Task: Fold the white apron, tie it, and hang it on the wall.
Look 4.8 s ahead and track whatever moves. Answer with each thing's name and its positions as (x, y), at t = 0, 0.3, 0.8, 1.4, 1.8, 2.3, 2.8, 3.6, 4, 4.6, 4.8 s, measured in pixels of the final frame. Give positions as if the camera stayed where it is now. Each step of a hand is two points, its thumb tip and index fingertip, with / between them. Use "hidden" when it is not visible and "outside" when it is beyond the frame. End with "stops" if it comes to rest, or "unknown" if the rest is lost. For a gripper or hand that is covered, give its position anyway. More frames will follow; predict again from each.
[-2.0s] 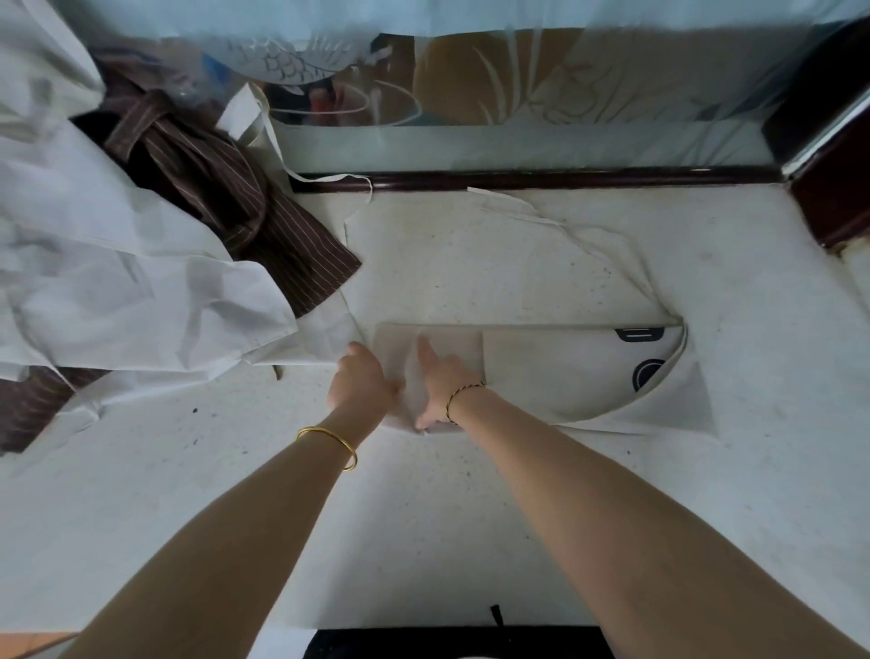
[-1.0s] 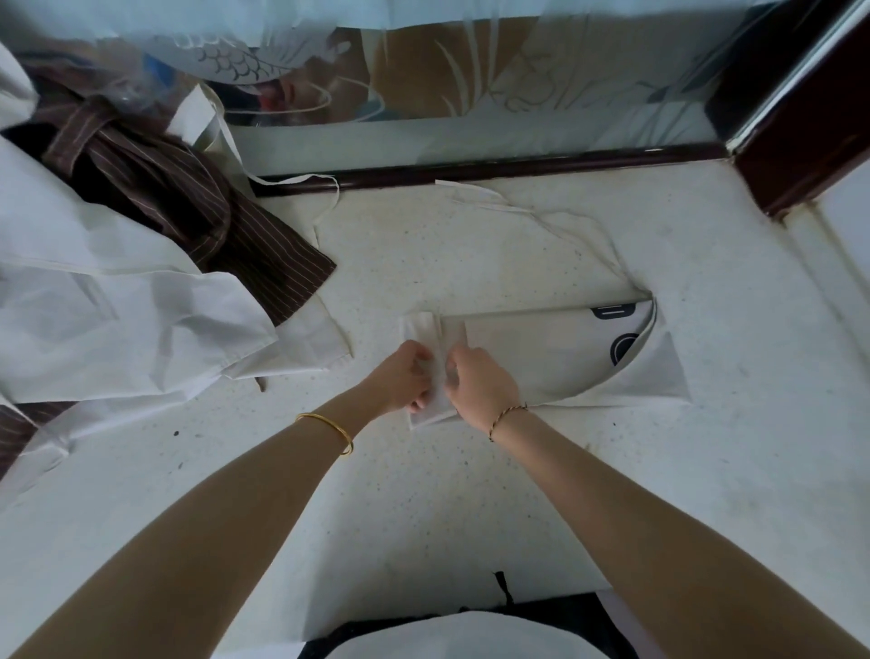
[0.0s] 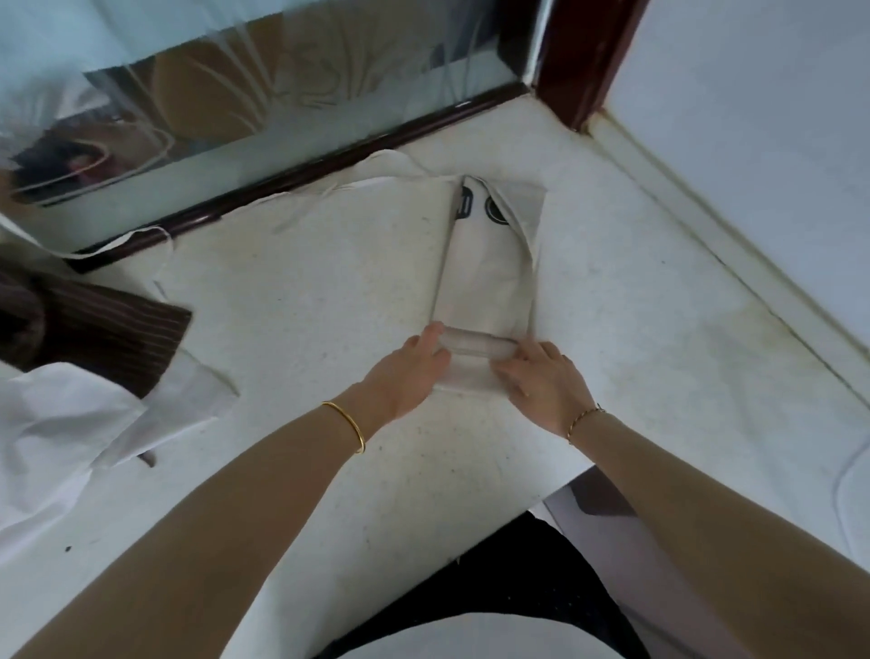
white apron with black logo: (485, 285) (489, 288) (494, 275) (492, 286) (491, 283) (486, 294) (485, 294) (481, 289) (476, 305) stops
left hand: (423, 377)/(432, 360) (423, 389)/(430, 371) (445, 345)/(445, 331) (458, 355)/(454, 329) (466, 352)/(469, 335) (459, 346)/(448, 324) (453, 338)/(447, 315) (458, 328)/(454, 319) (451, 334)/(437, 328) (461, 354)/(450, 320) (453, 366)/(447, 328)
right hand: (510, 384)/(498, 368) (502, 399)/(501, 365) (534, 350)/(530, 351) (550, 344)/(551, 341) (517, 376)/(536, 356) (539, 336)/(548, 337) (541, 327)/(550, 333) (537, 337)/(539, 324) (532, 330)/(537, 327) (532, 324)/(548, 324) (532, 329)/(539, 319)

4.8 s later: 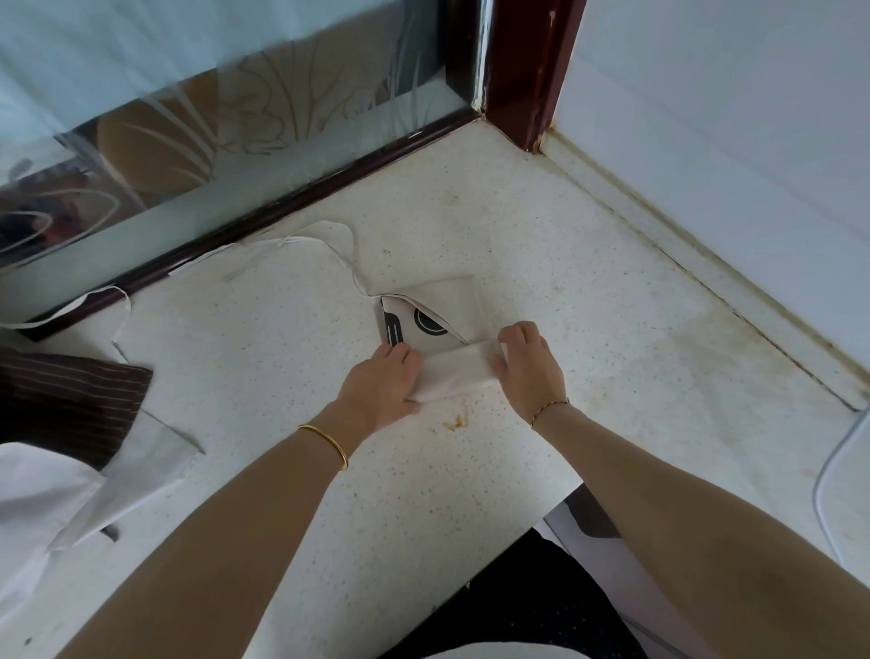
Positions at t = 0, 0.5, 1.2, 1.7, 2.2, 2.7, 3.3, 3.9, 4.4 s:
white apron with black logo: (438, 341) (436, 339) (435, 361) (426, 359) (423, 371) (411, 375) (439, 352) (458, 336) (448, 300)
left hand: (422, 400)/(413, 362) (412, 365)/(404, 357) (400, 365)/(386, 356) (402, 368)/(389, 360) (399, 370)/(377, 368) (399, 373)/(380, 375) (384, 332)/(403, 308) (393, 285)/(391, 288) (392, 290)/(416, 288)
right hand: (499, 355)/(504, 344) (491, 353)/(491, 339) (485, 348)/(491, 330) (467, 366)/(465, 352) (454, 355)/(458, 352) (426, 369)/(429, 347) (452, 362)/(462, 336) (453, 351)/(443, 325) (433, 291)/(426, 278)

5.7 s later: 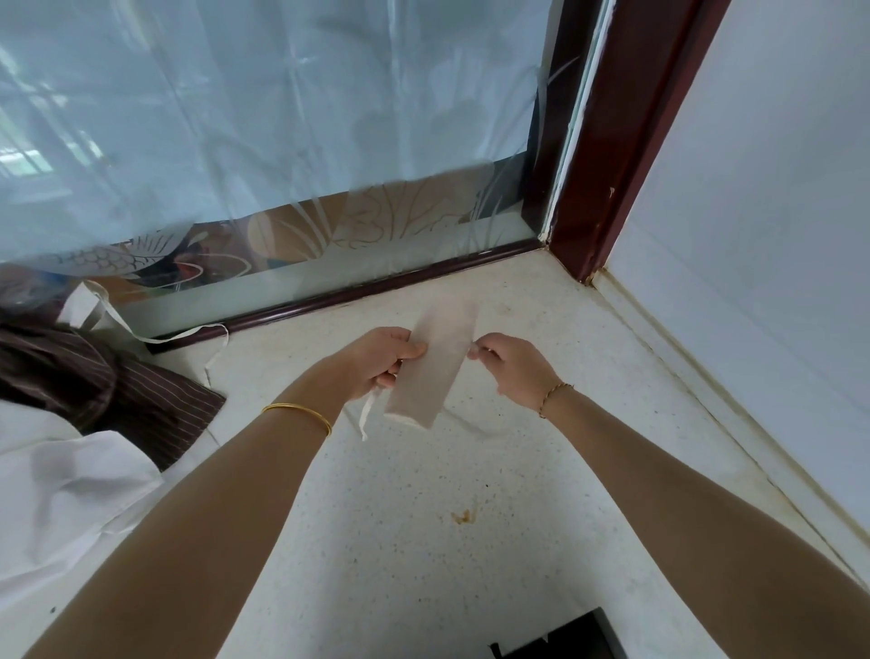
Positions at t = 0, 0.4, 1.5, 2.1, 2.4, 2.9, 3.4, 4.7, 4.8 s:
white apron with black logo: (432, 367) (424, 394) (484, 400) (448, 440) (439, 476) (426, 487) (435, 497) stops
left hand: (423, 351)/(428, 360) (434, 356)/(431, 372) (457, 421)/(468, 425) (436, 403)/(417, 416) (421, 440)/(405, 453) (413, 452)/(398, 466) (432, 448)/(456, 456) (436, 456)/(425, 449) (431, 458)/(425, 450)
right hand: (477, 344)/(469, 358) (451, 383)/(464, 392) (505, 375)/(503, 376) (481, 409)/(490, 421) (469, 442)/(475, 451) (410, 478)/(431, 457) (418, 464)/(434, 476) (465, 483)/(471, 485) (483, 441)/(491, 417)

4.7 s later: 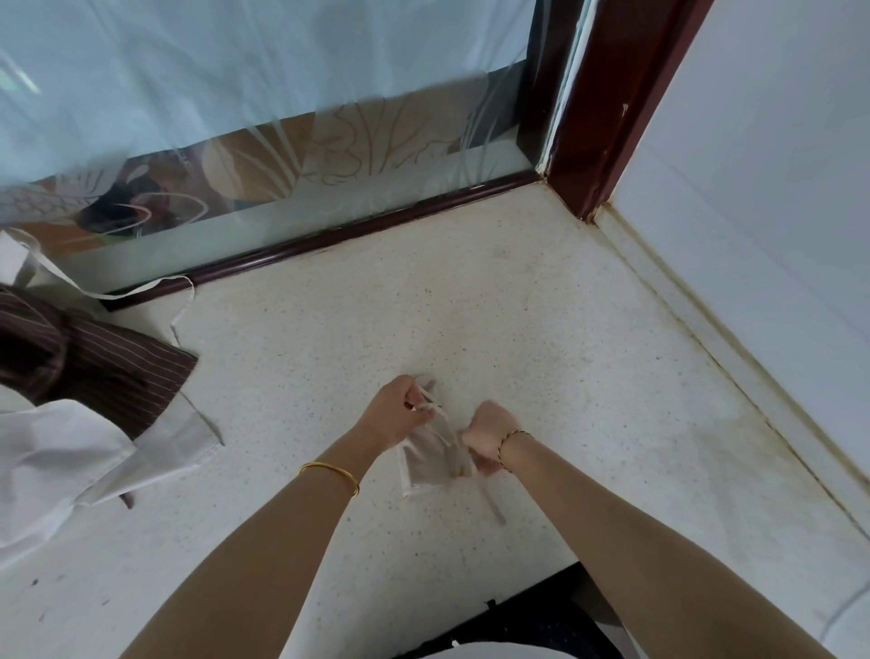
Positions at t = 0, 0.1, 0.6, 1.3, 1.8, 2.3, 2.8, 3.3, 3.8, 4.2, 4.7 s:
white apron with black logo: (430, 446) (427, 448) (422, 459) (414, 455) (413, 451) (413, 445) (425, 431) (422, 428) (413, 428) (408, 436) (405, 442)
left hand: (429, 413)/(417, 406) (424, 415)/(417, 407) (415, 417)/(427, 407) (412, 410)/(415, 405) (416, 414)/(417, 409) (402, 410)/(409, 413) (386, 398)/(380, 408) (370, 399)/(372, 422) (421, 393)/(427, 388) (425, 394)/(427, 407) (422, 397)/(424, 399)
right hand: (460, 439)/(467, 440) (479, 395)/(486, 370) (442, 404)/(428, 397) (430, 410)/(422, 412) (442, 401)/(445, 416) (458, 394)/(490, 402) (484, 380)/(502, 391) (505, 392)/(510, 408) (481, 394)/(487, 389) (435, 349)/(433, 368) (436, 392)/(433, 388)

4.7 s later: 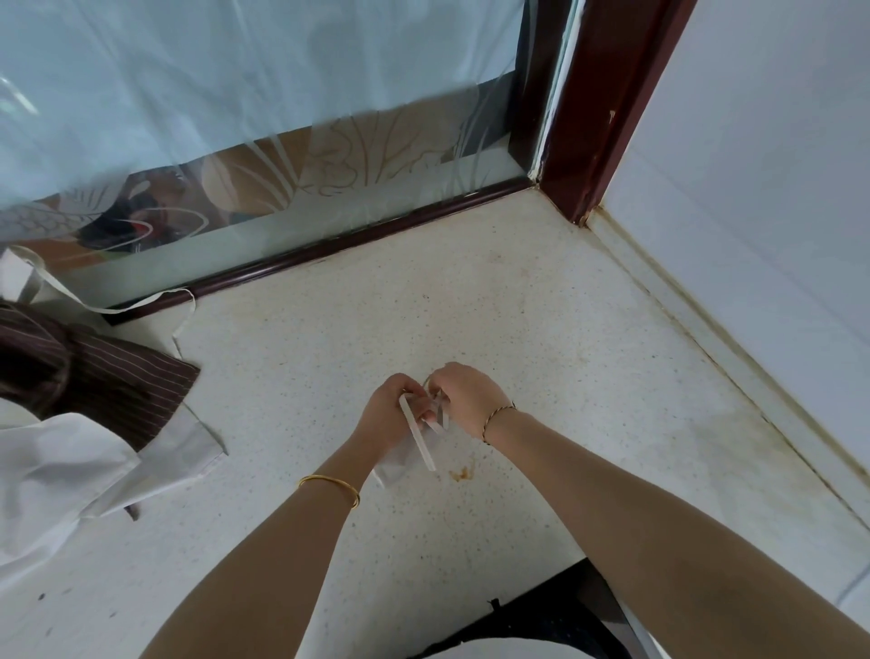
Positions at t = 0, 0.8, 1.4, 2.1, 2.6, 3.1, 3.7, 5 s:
white apron with black logo: (408, 446) (415, 444) (420, 455) (414, 454) (413, 448) (415, 446) (458, 426) outside
left hand: (423, 401)/(425, 403) (410, 419)/(420, 409) (416, 414)/(431, 406) (416, 413)/(421, 407) (385, 432)/(378, 435) (373, 429)/(378, 439) (361, 391)/(359, 403) unknown
right hand: (436, 396)/(434, 392) (439, 435)/(453, 448) (427, 409)/(436, 426) (433, 410)/(424, 413) (466, 417)/(467, 420) (475, 410)/(467, 413) (497, 367)/(485, 374) unknown

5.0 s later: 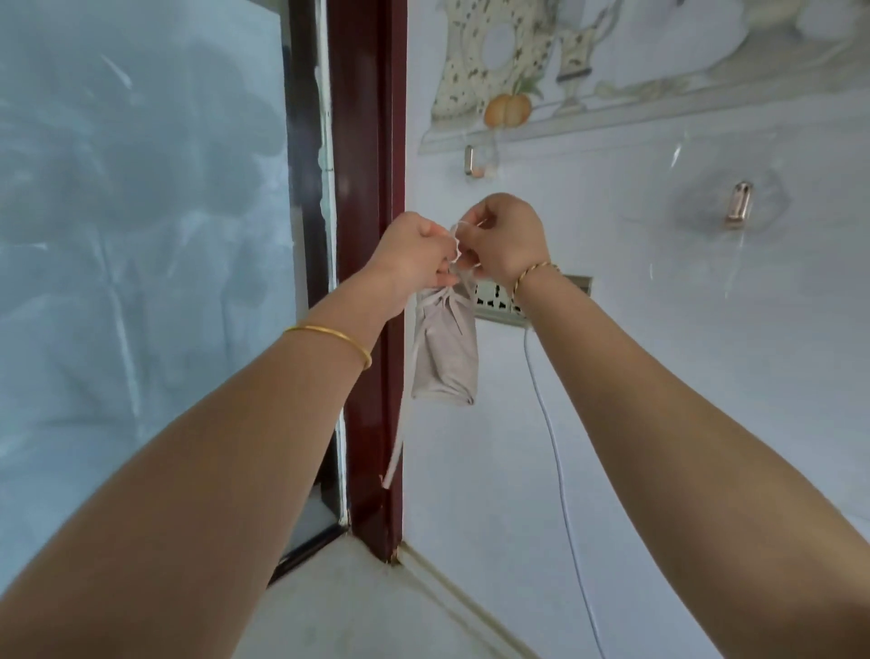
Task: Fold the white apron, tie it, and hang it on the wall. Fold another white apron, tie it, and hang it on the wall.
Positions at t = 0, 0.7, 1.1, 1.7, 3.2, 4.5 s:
white apron with black logo: (446, 342) (447, 226) (443, 214) (442, 222) hidden hidden
left hand: (449, 250)/(455, 248) (443, 144)/(467, 136) (440, 146)/(458, 137) (451, 138)/(471, 129) outside outside
right hand: (464, 229)/(462, 231) (484, 128)/(481, 122) (487, 130)/(484, 124) (485, 137)/(494, 115) outside outside

